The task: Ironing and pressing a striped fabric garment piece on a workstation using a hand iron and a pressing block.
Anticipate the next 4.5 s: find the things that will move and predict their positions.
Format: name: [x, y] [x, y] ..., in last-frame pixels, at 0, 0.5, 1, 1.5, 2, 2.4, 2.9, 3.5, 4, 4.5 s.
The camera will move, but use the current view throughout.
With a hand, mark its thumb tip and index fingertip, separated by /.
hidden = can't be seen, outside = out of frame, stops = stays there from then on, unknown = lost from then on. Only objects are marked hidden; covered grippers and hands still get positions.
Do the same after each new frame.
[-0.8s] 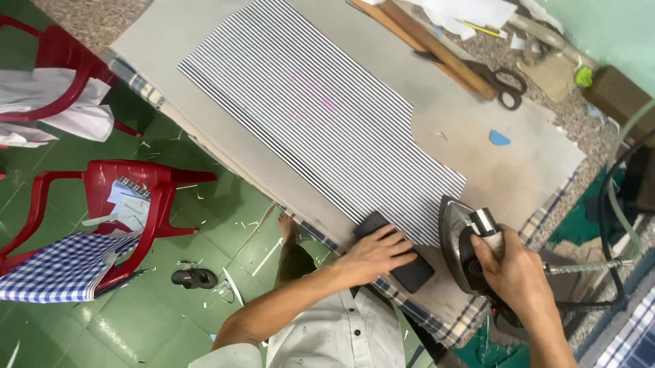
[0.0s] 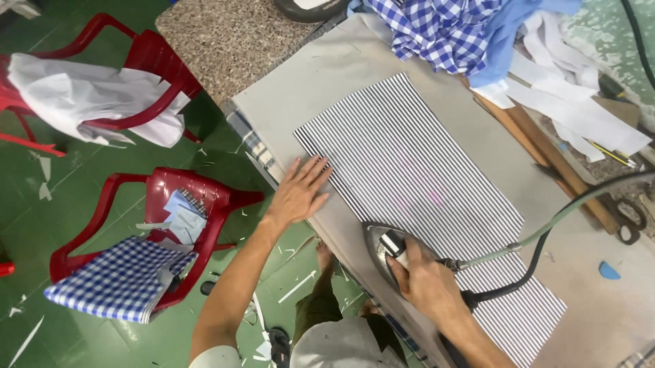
metal steam iron: [409, 268] [362, 195] [348, 181] [346, 179] [362, 208] [368, 226] [344, 196] [292, 100] [416, 104] [467, 295]
dark pressing block: [450, 351] [450, 351] [450, 351] [450, 351] hidden hidden hidden hidden [329, 125] [357, 196]
left hand: [330, 196]/[333, 168] [316, 169]/[320, 141] [315, 168]/[319, 140] [312, 160]/[313, 132] [310, 171]/[303, 141] outside [442, 325]/[445, 318] [376, 241]/[388, 234] [326, 151]/[340, 128] [344, 216]/[377, 203]
right hand: [391, 261]/[403, 244] [356, 215]/[377, 209] [346, 202]/[365, 194] [348, 201]/[368, 201] [351, 207]/[365, 196] [352, 208]/[368, 197] [334, 190]/[358, 183] [283, 104]/[303, 106] [395, 124]/[420, 132] [412, 285]/[427, 281]

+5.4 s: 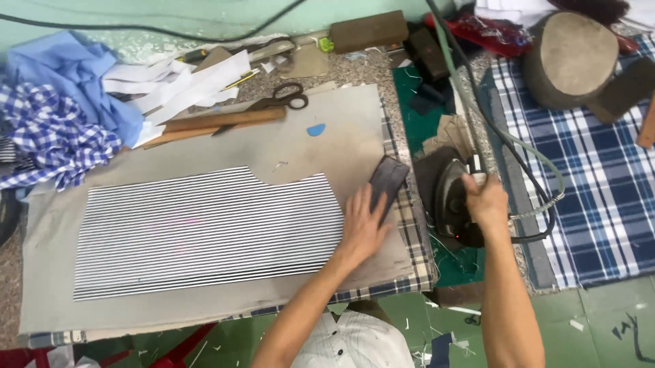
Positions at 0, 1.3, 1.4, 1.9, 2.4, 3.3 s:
metal steam iron: [457, 201] [381, 248] [381, 248] hidden hidden hidden
dark pressing block: [384, 188] [347, 215] [347, 215] hidden hidden hidden
striped fabric garment piece: [210, 230] [213, 239] [204, 248] outside outside outside
left hand: [394, 226]/[387, 196] [89, 325]/[75, 310] [56, 354]/[50, 339] outside outside outside
right hand: [461, 177]/[481, 181] [243, 307]/[259, 275] [240, 305]/[263, 272] [208, 324]/[192, 328] outside outside

